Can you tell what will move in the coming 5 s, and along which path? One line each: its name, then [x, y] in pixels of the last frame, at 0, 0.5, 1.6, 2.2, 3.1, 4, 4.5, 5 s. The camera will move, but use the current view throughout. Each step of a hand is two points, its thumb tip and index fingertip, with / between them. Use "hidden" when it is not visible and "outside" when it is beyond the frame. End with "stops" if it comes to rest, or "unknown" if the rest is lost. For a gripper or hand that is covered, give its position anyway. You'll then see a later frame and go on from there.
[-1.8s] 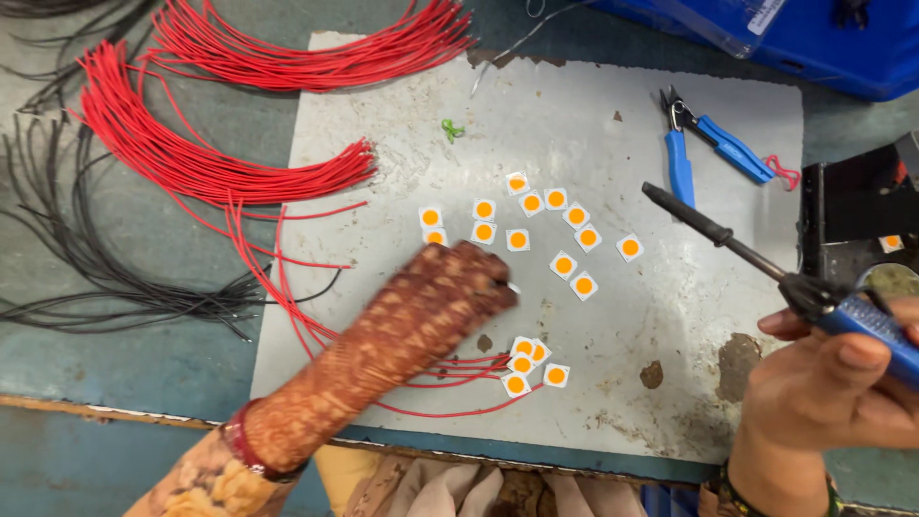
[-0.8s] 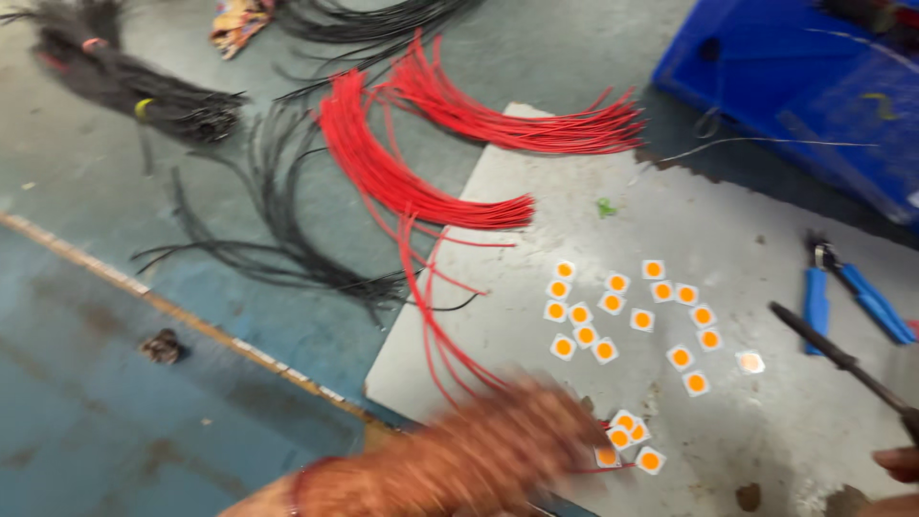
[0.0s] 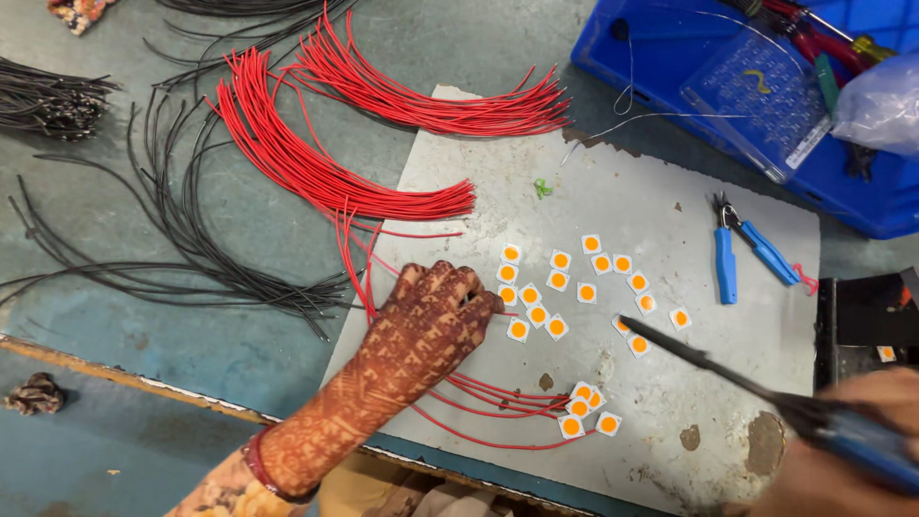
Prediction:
blue soldering iron: [811, 418] [691, 388] [607, 368] [605, 367] [621, 366] [602, 361] [595, 367] [719, 386]
thin red wire: [388, 267] [376, 286] [383, 310] stops
left hand: [472, 316]/[486, 295] [461, 352]/[480, 330] [482, 362]/[501, 334] stops
right hand: outside/[911, 447] [790, 442]/[773, 381] [635, 422]/[641, 356] [638, 416]/[646, 351] [672, 416]/[676, 348] [632, 405]/[645, 344] [612, 414]/[630, 356] [816, 458]/[780, 396]

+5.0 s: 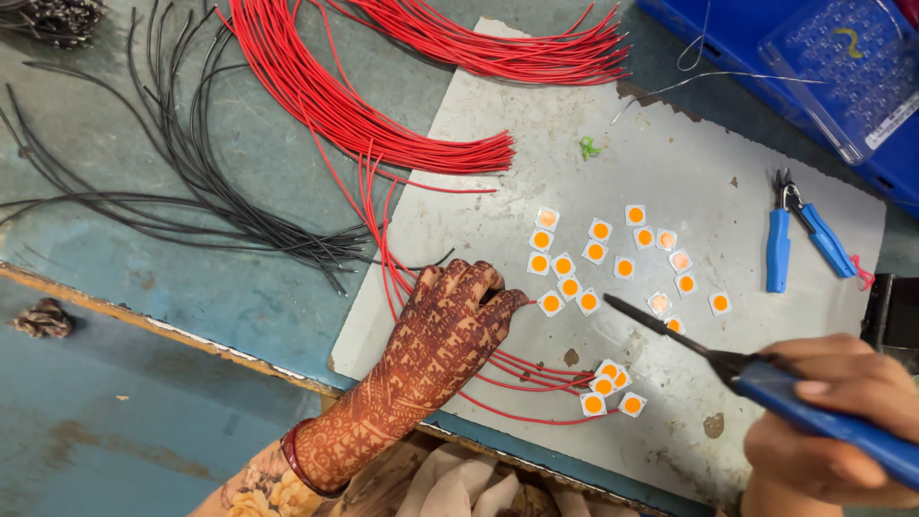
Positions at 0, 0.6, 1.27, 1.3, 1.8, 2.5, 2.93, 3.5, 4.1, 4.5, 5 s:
blue soldering iron: [754, 378] [800, 393] [801, 391] [801, 391] [793, 370] [806, 398] [684, 362] [668, 365] [660, 368] [646, 377] [773, 383]
white LED chip with orange dot: [551, 303] [603, 373] stops
white LED chip with orange dot: [589, 302] [589, 302] [572, 320] stops
thin red wire: [404, 271] [447, 315] [445, 316] [445, 316] [445, 316] hidden hidden hidden hidden hidden hidden
thin red wire: [375, 171] [375, 171] [375, 171] [375, 171] [377, 174] [419, 280] [422, 289] stops
left hand: [499, 327]/[520, 298] [536, 373]/[553, 337] [536, 327]/[553, 298] [526, 318]/[541, 285] [430, 215]/[430, 182] [517, 324]/[530, 291] [518, 355]/[546, 315] stops
right hand: [858, 465]/[818, 394] [866, 410]/[912, 418] outside/[843, 409] [916, 462]/[842, 407] [875, 423]/[817, 374] outside/[853, 407] [736, 426]/[734, 345] [712, 424]/[705, 351] [701, 432]/[693, 357] [648, 439]/[661, 366] [897, 478]/[848, 387]

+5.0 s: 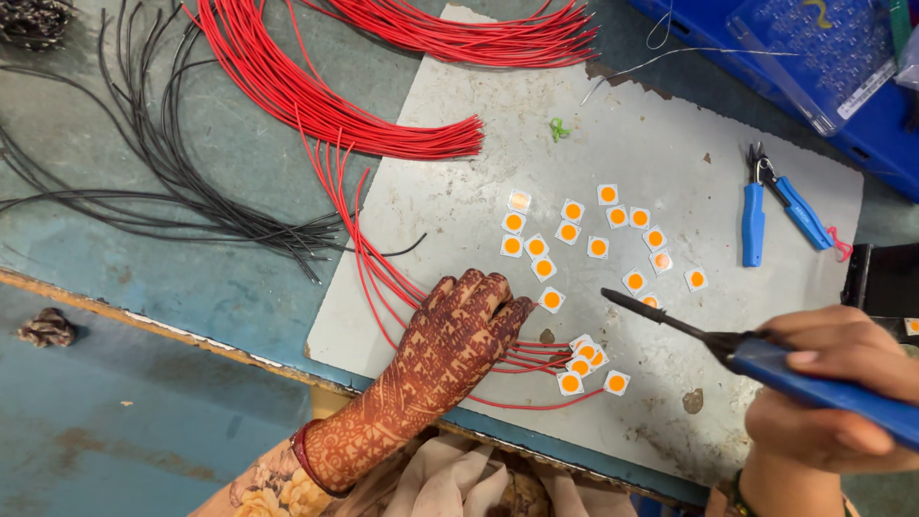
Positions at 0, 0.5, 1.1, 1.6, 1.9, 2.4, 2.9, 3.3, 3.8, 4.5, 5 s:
blue soldering iron: [750, 356] [766, 348] [758, 345] [754, 335] [760, 336] stops
white LED chip with orange dot: [551, 300] [591, 327] stops
white LED chip with orange dot: [543, 267] [543, 267] [543, 267] [543, 267] [543, 267] [542, 285] [532, 296] [533, 299] [541, 309] stops
white LED chip with orange dot: [536, 247] [536, 247] [536, 247] [536, 247] [536, 247] [536, 247] [536, 247] [536, 247] [536, 247] [536, 275] [532, 285]
thin red wire: [401, 277] [443, 310] [443, 310] [443, 310] [443, 310] hidden hidden hidden hidden hidden hidden
thin red wire: hidden hidden hidden [314, 122] [345, 168] [373, 261] [380, 268] [377, 268] [375, 256] [377, 248] [376, 258]
left hand: [502, 334]/[526, 302] [496, 302]/[509, 267] [501, 258]/[508, 220] [425, 154]/[424, 132] [456, 208]/[459, 179] [520, 302]/[533, 277] [523, 305]/[524, 284] [522, 316]/[519, 280] [522, 284]/[521, 252] [517, 285]/[515, 260] [516, 295]/[519, 265]
right hand: [868, 442]/[824, 357] [874, 416]/[806, 365] [857, 380]/[790, 359] [854, 399]/[815, 345] [868, 402]/[813, 345] [870, 416]/[830, 349] [867, 415]/[839, 350] [867, 417]/[829, 349] [869, 419]/[818, 350] [867, 417]/[818, 348] [867, 416]/[809, 349]

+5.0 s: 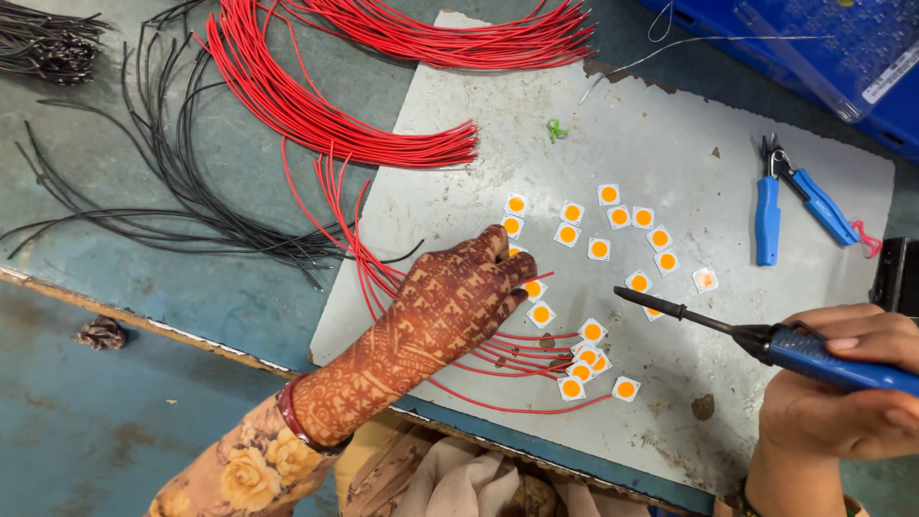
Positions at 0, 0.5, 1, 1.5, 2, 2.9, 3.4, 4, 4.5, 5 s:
blue soldering iron: [781, 346] [784, 344] [827, 375] [640, 358] [628, 361] [601, 364] [678, 368] [772, 368] [782, 363] [764, 343]
white LED chip with orange dot: [541, 314] [541, 314] [541, 314] [541, 314] [541, 314] [541, 314] [544, 314] [556, 328] stops
thin red wire: [382, 264] [366, 269] [359, 286] [367, 282] [365, 280] [369, 279] [369, 279] [382, 295] stops
left hand: [522, 298]/[525, 268] [494, 293]/[510, 255] [505, 324]/[513, 300] [507, 334]/[528, 308] [506, 332]/[526, 308] [515, 328]/[531, 303] [516, 332]/[534, 298] [515, 328]/[517, 300] [488, 271]/[485, 235] [436, 169]/[431, 143]
right hand: [901, 426]/[839, 353] [901, 418]/[844, 352] outside/[869, 381] [704, 437]/[700, 341] [677, 429]/[681, 346] [624, 436]/[640, 352] [770, 464]/[752, 361] [908, 471]/[844, 374] [883, 437]/[821, 361] [874, 429]/[819, 352]

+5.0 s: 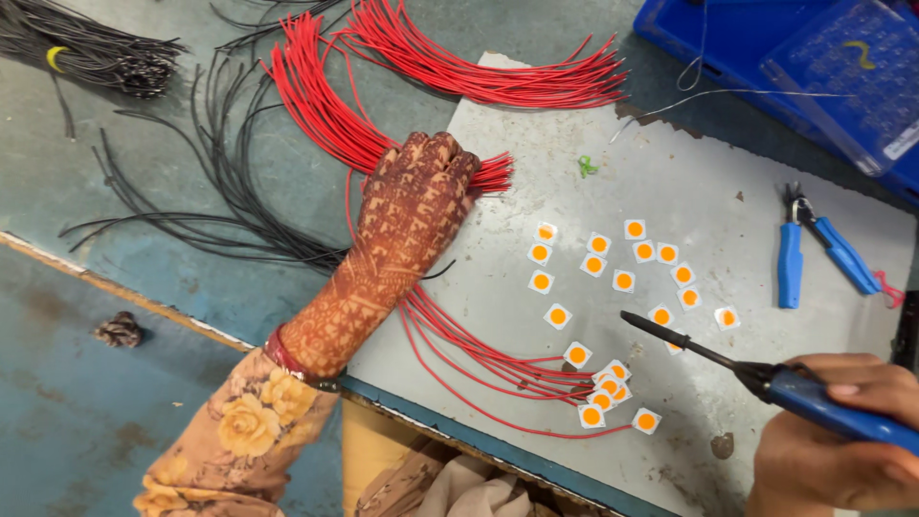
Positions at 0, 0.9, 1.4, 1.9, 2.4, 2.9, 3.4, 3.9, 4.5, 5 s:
blue soldering iron: [784, 386] [908, 436] [670, 357] [643, 363] [639, 362] [623, 368] [637, 368] [742, 390] [774, 380] [764, 377]
white LED chip with orange dot: [557, 316] [557, 316] [557, 316] [557, 316] [557, 316] [557, 316] [557, 316] [571, 332] [586, 319] [586, 319]
thin red wire: [366, 155] [389, 216] [412, 256] [417, 259] [417, 260] [417, 262] [417, 264] [423, 297] [436, 292] [436, 292]
left hand: [467, 195]/[465, 170] [486, 286]/[491, 271] [511, 345]/[538, 317] [516, 355]/[539, 322] [517, 352]/[539, 320] [518, 351]/[539, 320] [521, 348]/[541, 318] [528, 361]/[547, 331] [552, 270]/[548, 246] [535, 273]/[538, 248]
right hand: [896, 480]/[840, 400] outside [759, 453]/[750, 350] [691, 432]/[693, 350] [687, 428]/[690, 349] [653, 439]/[660, 362] [682, 447]/[690, 359] [860, 505]/[819, 393] [895, 487]/[865, 391] [890, 481]/[829, 381]

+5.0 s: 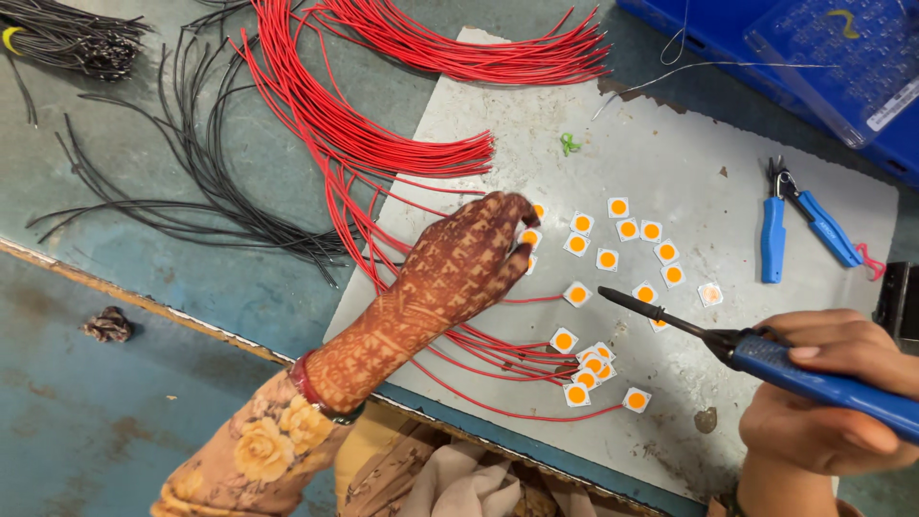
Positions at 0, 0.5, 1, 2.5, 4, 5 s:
blue soldering iron: [748, 352] [741, 348] [735, 349] [624, 304] [610, 296] [619, 294]
white LED chip with orange dot: [530, 264] [528, 264] [523, 284] [538, 273] stops
left hand: [522, 255]/[525, 229] [519, 285]/[512, 258] [519, 287]/[518, 260] [487, 287]/[516, 272] [496, 284]/[520, 272] [496, 285]/[520, 265]
right hand: [869, 448]/[812, 354] [865, 441]/[792, 351] [851, 436]/[792, 345] [686, 371]/[696, 284] [656, 349]/[673, 277] [673, 345]/[684, 270]

